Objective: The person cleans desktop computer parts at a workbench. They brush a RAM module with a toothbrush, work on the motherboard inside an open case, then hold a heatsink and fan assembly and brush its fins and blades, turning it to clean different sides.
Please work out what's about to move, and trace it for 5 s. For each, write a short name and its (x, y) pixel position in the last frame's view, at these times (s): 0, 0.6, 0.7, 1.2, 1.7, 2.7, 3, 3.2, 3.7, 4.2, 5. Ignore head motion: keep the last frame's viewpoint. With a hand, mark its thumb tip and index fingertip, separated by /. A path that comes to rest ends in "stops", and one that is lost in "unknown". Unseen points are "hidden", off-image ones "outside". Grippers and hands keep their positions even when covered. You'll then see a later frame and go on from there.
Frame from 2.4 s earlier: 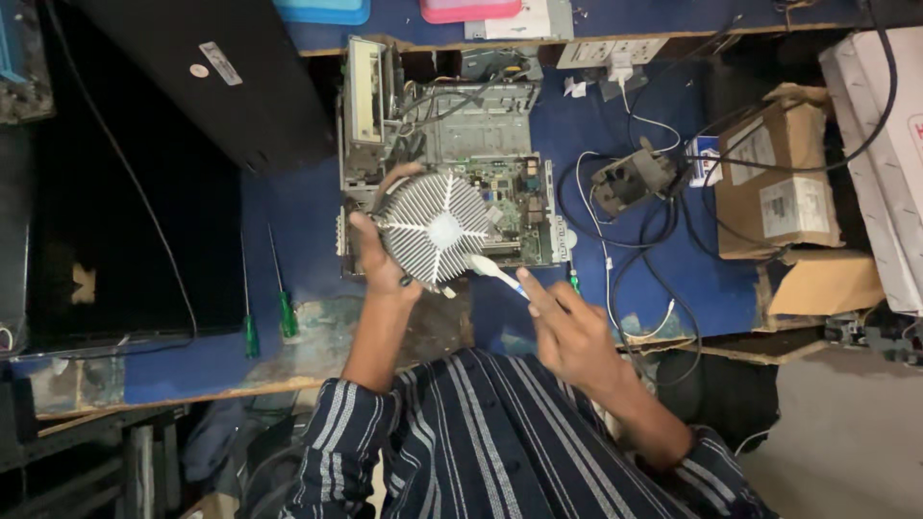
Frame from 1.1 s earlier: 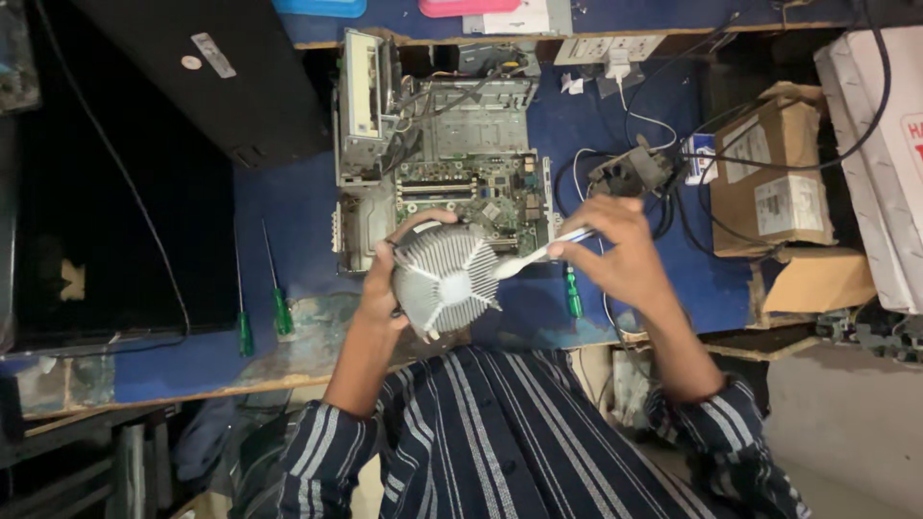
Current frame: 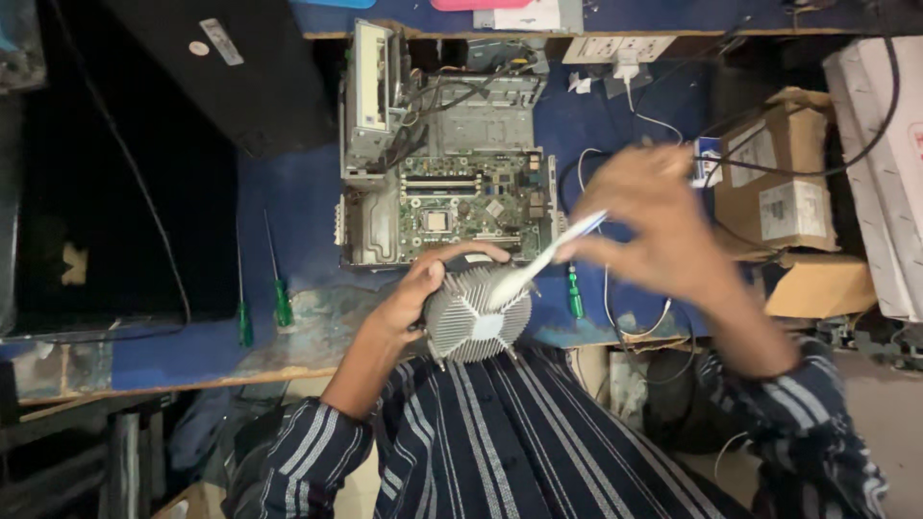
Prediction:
round heatsink with black fan: (477, 311) (382, 178) (368, 176) (371, 188) (354, 196) (415, 218) (437, 244) (442, 262) (453, 259) (461, 262) (467, 301)
white and blue toothbrush: (549, 255) (458, 290) (475, 270) (433, 209) (437, 277) (470, 282) (492, 295) (503, 280) (497, 317) (520, 308) (552, 286)
left hand: (435, 265)/(501, 258) (364, 239)/(316, 164) (351, 237)/(304, 163) (355, 256)/(309, 179) (313, 272)/(282, 182) (441, 288)/(360, 180) (467, 325)/(393, 208) (475, 337)/(407, 212) (480, 342)/(414, 210) (492, 350)/(445, 226) (487, 390)/(445, 249)
right hand: (554, 258)/(572, 226) (505, 326)/(485, 270) (513, 317)/(490, 259) (486, 298)/(467, 236) (470, 331)/(448, 276) (528, 301)/(502, 263) (581, 288)/(532, 270) (574, 280)/(525, 260) (561, 299)/(525, 276) (586, 318)/(530, 283) (610, 311)/(568, 273)

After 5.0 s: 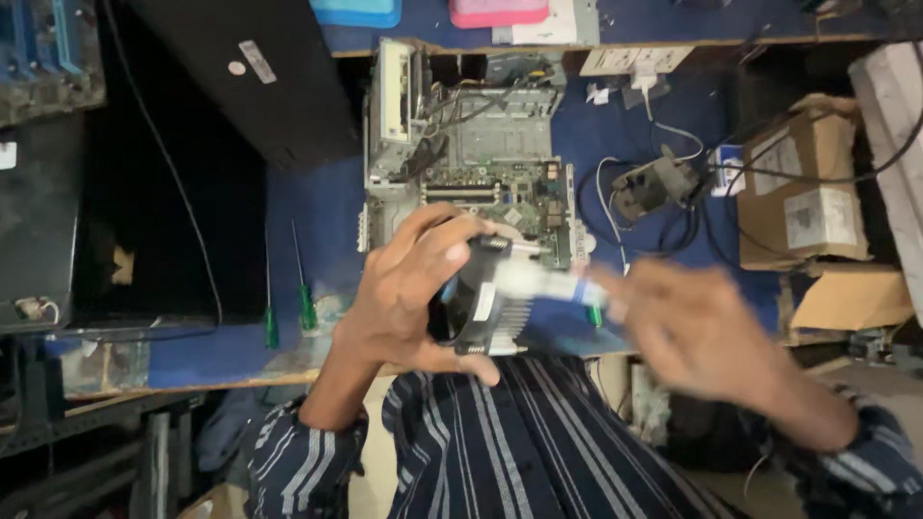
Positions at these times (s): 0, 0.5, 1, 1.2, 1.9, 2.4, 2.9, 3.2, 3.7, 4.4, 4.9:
round heatsink with black fan: (483, 297) (477, 285) (465, 259) (455, 258) (457, 271) (433, 272) (450, 281) (419, 275) (435, 266) (468, 288) (453, 280)
white and blue toothbrush: (567, 287) (549, 327) (582, 283) (566, 276) (549, 282) (587, 251) (568, 267) (606, 240) (578, 315) (546, 281) (548, 300)
left hand: (502, 385)/(462, 245) (496, 370)/(455, 233) (496, 334)/(441, 205) (489, 332)/(428, 198) (485, 349)/(427, 210) (465, 345)/(403, 211) (474, 350)/(419, 223) (448, 337)/(374, 223) (454, 325)/(395, 208) (476, 343)/(456, 235) (470, 339)/(435, 227)
right hand: (624, 312)/(582, 274) (613, 323)/(571, 287) (623, 300)/(589, 257) (608, 289)/(576, 249) (602, 294)/(564, 257) (606, 268)/(579, 242) (589, 279)/(571, 258) (613, 255)/(612, 241) (584, 331)/(582, 320) (564, 287)/(567, 265) (566, 307)/(564, 280)

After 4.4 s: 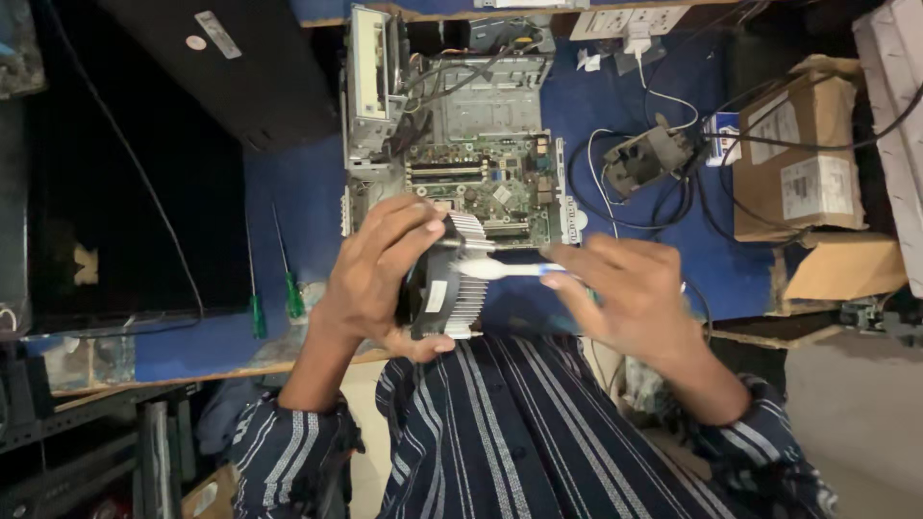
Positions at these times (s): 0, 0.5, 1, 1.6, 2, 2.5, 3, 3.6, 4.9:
round heatsink with black fan: (447, 283) (429, 275) (435, 269) (436, 269) (438, 272) (438, 273) (434, 274) (441, 289) (432, 280)
white and blue toothbrush: (531, 270) (533, 290) (525, 301) (539, 294) (525, 294) (511, 298) (547, 269) (532, 262) (517, 299)
left hand: (458, 339)/(432, 226) (451, 336)/(407, 220) (456, 330)/(414, 216) (458, 328)/(416, 213) (466, 335)/(422, 221) (455, 334)/(412, 220) (454, 332)/(417, 225) (460, 346)/(419, 237) (464, 340)/(416, 229)
right hand: (550, 275)/(553, 252) (553, 296)/(550, 269) (547, 310)/(551, 278) (559, 302)/(559, 277) (546, 303)/(550, 280) (541, 306)/(545, 283) (559, 277)/(559, 259) (548, 270)/(556, 251) (533, 306)/(537, 280)

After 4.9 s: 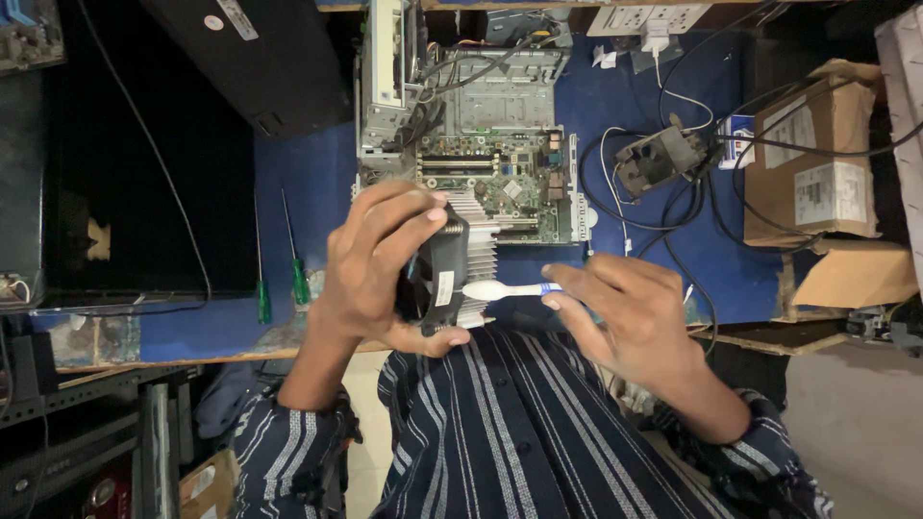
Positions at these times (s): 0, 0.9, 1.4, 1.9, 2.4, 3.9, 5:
round heatsink with black fan: (450, 267) (435, 258) (404, 293) (282, 314) (286, 315) (405, 243) (439, 225)
white and blue toothbrush: (534, 290) (669, 243) stops
long green-handled screwdriver: (261, 264) (261, 264) (261, 264) (261, 264) (271, 251) (603, 293) (658, 271)
green-handled screwdriver with dark shaft: (294, 255) (294, 255) (294, 255) (294, 255) (298, 257) (286, 225) (286, 225)
left hand: (478, 328)/(437, 214) (441, 301)/(409, 207) (399, 305)/(379, 255) (279, 281)/(275, 297) (281, 276)/(286, 300) (429, 310)/(386, 175) (465, 280)/(428, 160)
right hand: (548, 297)/(553, 272) (602, 254)/(617, 242) (589, 253)/(604, 248) (593, 253)/(603, 240) (568, 249)/(575, 234) (680, 305)/(655, 272) (748, 318)/(728, 264)

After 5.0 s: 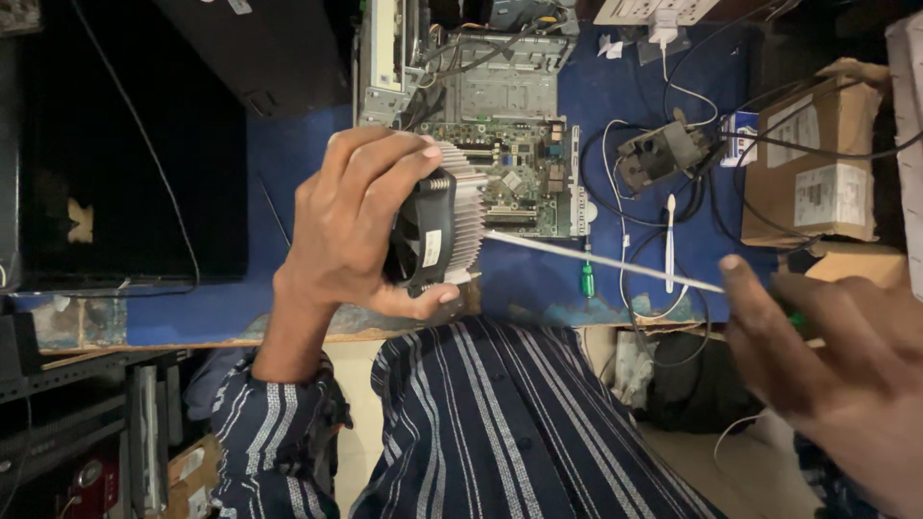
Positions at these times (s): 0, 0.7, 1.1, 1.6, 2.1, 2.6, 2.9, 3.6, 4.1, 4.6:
round heatsink with black fan: (438, 221) (428, 219) (431, 221) (405, 215) (515, 244) (510, 240) (493, 223) (439, 138) stops
long green-handled screwdriver: (663, 275) (649, 284) (644, 286) (658, 257) (563, 167) (557, 208) (557, 192) (685, 237) (644, 352) (571, 295)
left hand: (464, 279)/(430, 152) (456, 276)/(416, 152) (458, 279)/(423, 153) (437, 276)/(385, 143) (516, 283)/(523, 181) (493, 251)/(457, 161) (498, 245)/(477, 191) (427, 147)/(408, 105) stops
right hand: (751, 325)/(735, 270) (752, 323)/(739, 292) (751, 346)/(719, 277) (792, 328)/(752, 270) (553, 237)/(535, 195) (543, 236)/(533, 223) (531, 237)/(537, 205) (601, 304)/(592, 265) (658, 358)/(624, 320) (578, 318)/(584, 295)

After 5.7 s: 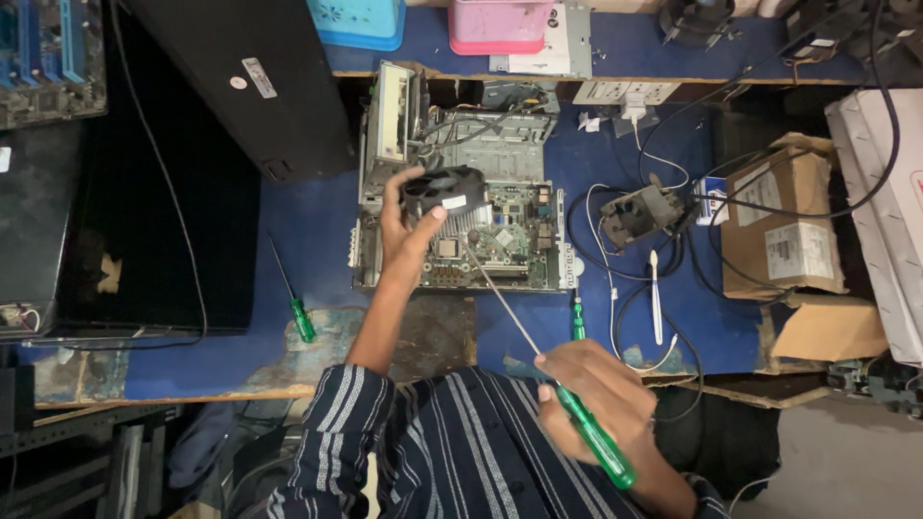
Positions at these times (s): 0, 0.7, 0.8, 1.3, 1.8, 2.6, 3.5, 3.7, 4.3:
round heatsink with black fan: (447, 200) (449, 201) (448, 200) (443, 199) (439, 195) (460, 192) (426, 211) (430, 213) (438, 202)
white and blue toothbrush: (655, 297) (655, 297) (655, 297) (655, 297) (655, 297) (655, 297) (655, 297) (655, 297) (658, 265)
long green-handled screwdriver: (537, 350) (533, 348) (540, 365) (540, 356) (538, 363) (571, 346) (571, 318) (554, 323) (554, 323)
left hand: (442, 212)/(420, 171) (448, 216)/(424, 171) (446, 215)/(422, 171) (441, 209)/(419, 167) (436, 208)/(412, 167) (452, 204)/(434, 164) (415, 220)/(398, 185) (416, 222)/(401, 187) (429, 210)/(410, 175)
right hand: (547, 376)/(545, 361) (546, 381)/(542, 361) (546, 385)/(544, 371) (545, 382)/(543, 362) (546, 385)/(542, 368) (570, 371)/(572, 356) (575, 343)/(563, 320) (592, 320)/(594, 300) (651, 286)/(660, 269)

